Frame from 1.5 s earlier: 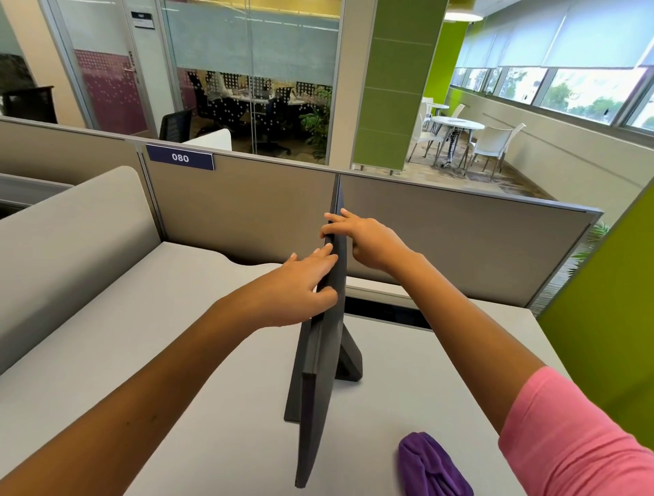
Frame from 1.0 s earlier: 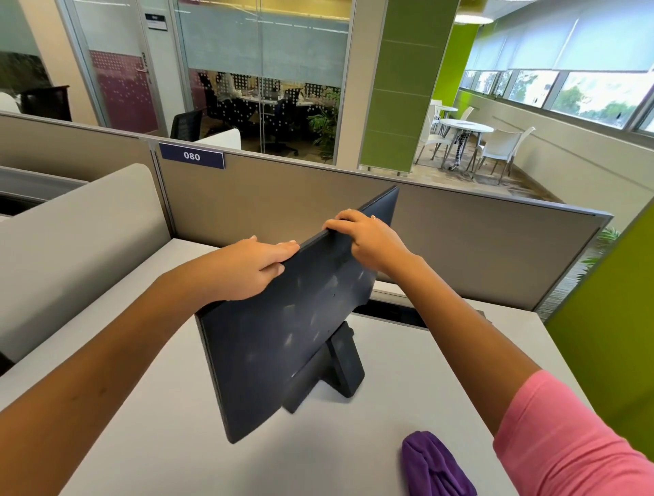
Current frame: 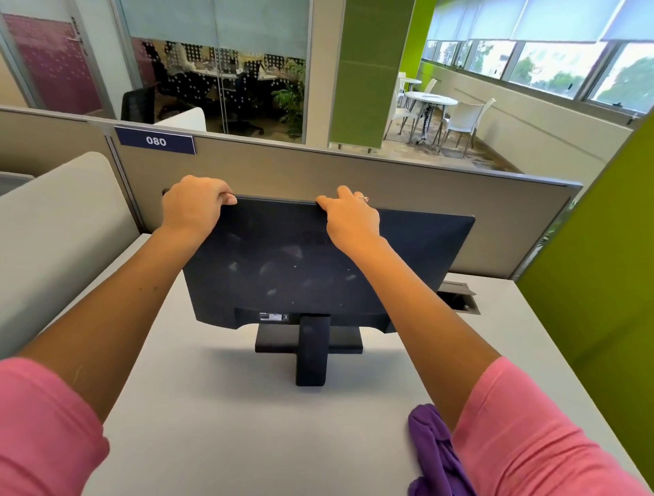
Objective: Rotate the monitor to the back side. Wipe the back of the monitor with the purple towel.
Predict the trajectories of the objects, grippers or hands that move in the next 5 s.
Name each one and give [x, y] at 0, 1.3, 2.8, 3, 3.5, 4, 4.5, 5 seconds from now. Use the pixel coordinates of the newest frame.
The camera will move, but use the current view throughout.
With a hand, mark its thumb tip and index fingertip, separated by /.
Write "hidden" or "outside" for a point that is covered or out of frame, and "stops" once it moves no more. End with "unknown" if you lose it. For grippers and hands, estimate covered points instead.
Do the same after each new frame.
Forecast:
purple towel: [437, 460] [457, 483] [119, 241] [129, 238] [189, 262] [111, 255] [128, 265] [129, 284]
left hand: [230, 189]/[227, 192] [308, 445]/[296, 452] [128, 177]/[174, 185] [134, 177]/[177, 185] [139, 180]/[176, 182] stops
right hand: [340, 217]/[325, 201] [417, 466]/[429, 435] [185, 203]/[172, 172] [218, 212]/[205, 179] [251, 246]/[246, 215] [199, 226]/[197, 191] [208, 229]/[204, 199] [201, 269]/[181, 245]

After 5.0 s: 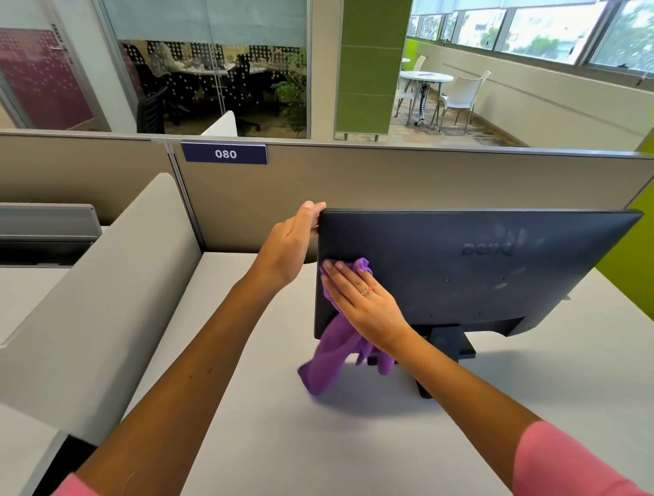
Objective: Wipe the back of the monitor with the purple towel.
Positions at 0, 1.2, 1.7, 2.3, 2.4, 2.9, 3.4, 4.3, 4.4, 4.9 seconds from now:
purple towel: [342, 329] [454, 316] [430, 322] [518, 288] [510, 303] [580, 290] [519, 286] [531, 300] [523, 308] [552, 286]
left hand: [306, 205]/[325, 202] [324, 217]/[321, 199] [410, 236]/[393, 202] [468, 224]/[450, 202] [468, 224]/[450, 204] [462, 218]/[446, 197] [457, 216]/[448, 200] [448, 201]/[435, 188] [446, 200]/[433, 188] [440, 199]/[430, 187]
right hand: [346, 294]/[327, 271] [466, 245]/[488, 215] [451, 279]/[457, 248] [456, 253]/[464, 223] [466, 263]/[470, 234] [549, 236]/[569, 207] [508, 231]/[510, 202] [494, 279]/[474, 258] [508, 279]/[500, 252] [547, 233]/[566, 207]

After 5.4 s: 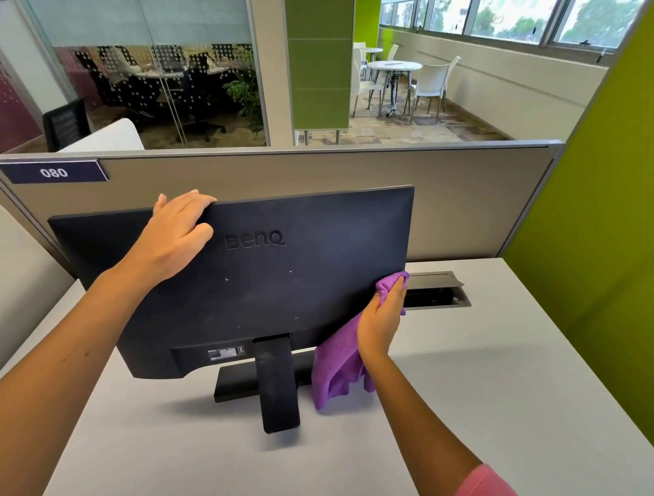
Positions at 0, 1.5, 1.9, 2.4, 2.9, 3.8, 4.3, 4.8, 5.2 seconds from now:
purple towel: [349, 348] [315, 358] [328, 315] [260, 375] [234, 354] [219, 400] [169, 364] [153, 413] [135, 403]
left hand: [202, 223]/[215, 206] [196, 225]/[213, 203] [135, 241]/[155, 209] [87, 247]/[114, 218] [80, 246]/[112, 215] [12, 279]/[56, 262] [44, 295]/[91, 297] [67, 306]/[108, 314] [80, 321]/[117, 328]
right hand: [380, 289]/[403, 275] [294, 329]/[266, 316] [304, 272]/[268, 249] [253, 341]/[215, 326] [215, 306]/[179, 283] [204, 360]/[156, 340] [169, 307]/[129, 282] [170, 357]/[127, 336] [141, 356]/[106, 334]

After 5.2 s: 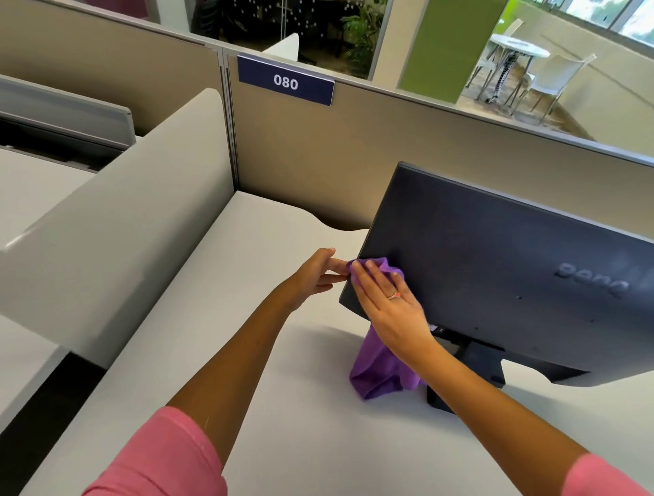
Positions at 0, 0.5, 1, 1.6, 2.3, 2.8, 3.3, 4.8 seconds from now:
purple towel: [380, 346] [379, 359] [396, 367] [418, 375] [457, 390] [521, 390] [606, 393] [562, 417]
left hand: [333, 250]/[351, 266] [332, 255]/[353, 269] [337, 262]/[355, 271] [382, 217]/[389, 196] [553, 254]/[553, 208] outside outside [629, 269]/[638, 227]
right hand: [377, 302]/[358, 271] [369, 338]/[351, 313] [425, 345]/[410, 315] [446, 349]/[437, 316] [469, 344]/[495, 306] [588, 350]/outside outside [550, 366]/[550, 365]

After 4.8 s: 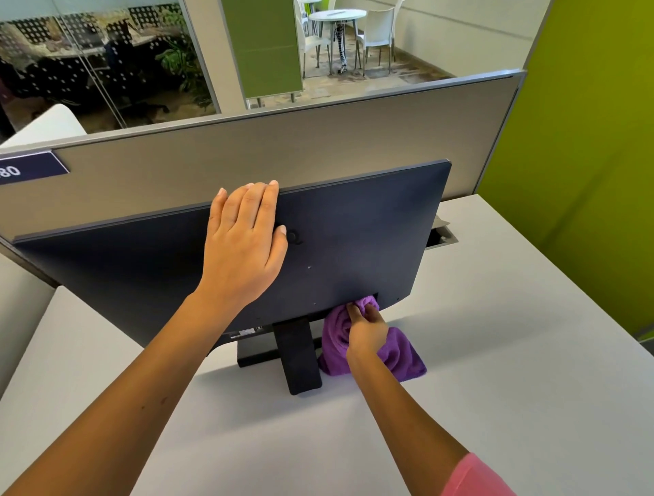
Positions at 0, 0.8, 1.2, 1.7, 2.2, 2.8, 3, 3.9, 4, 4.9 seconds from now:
purple towel: [376, 345] [370, 353] [353, 361] [357, 382] [346, 383] [357, 380] [364, 382] [378, 390] [374, 392] [344, 402]
left hand: [276, 221]/[268, 184] [251, 229]/[252, 189] [178, 238]/[178, 200] [179, 238]/[176, 198] [179, 240]/[177, 200] [178, 239]/[176, 200] [178, 238]/[176, 200] [179, 238]/[178, 199] [179, 239]/[178, 200] [129, 246]/[132, 210]
right hand: [353, 307]/[354, 306] [324, 328]/[322, 327] [294, 346]/[297, 332] [290, 399]/[288, 385] [270, 356]/[276, 341] [308, 340]/[316, 319] [314, 368]/[317, 344] [323, 384]/[324, 378] [315, 383]/[320, 375] [289, 414]/[289, 396]

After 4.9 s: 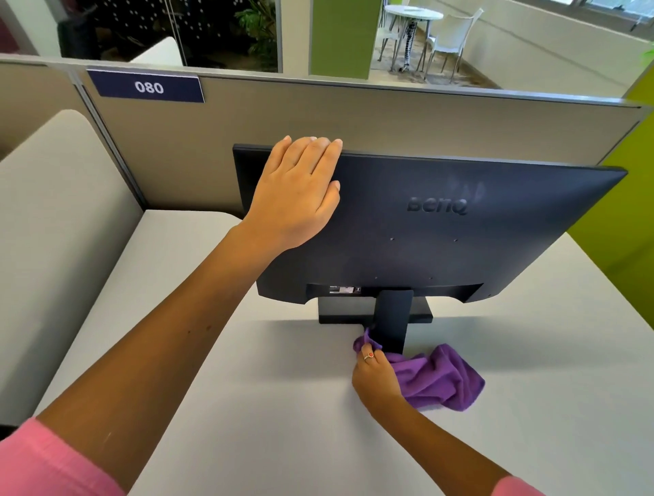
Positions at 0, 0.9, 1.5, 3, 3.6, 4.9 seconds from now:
purple towel: [427, 376] [314, 370] [353, 421] [346, 414] [352, 421] [443, 417]
left hand: [332, 176]/[332, 144] [336, 183]/[335, 142] [326, 194]/[329, 150] [276, 377]/[266, 358] [277, 376]/[267, 355] [363, 382]/[336, 366]
right hand: [369, 375]/[368, 360] [325, 293]/[331, 288] [351, 355]/[348, 349] [323, 338]/[313, 315] [341, 338]/[356, 325] [421, 327]/[418, 304]

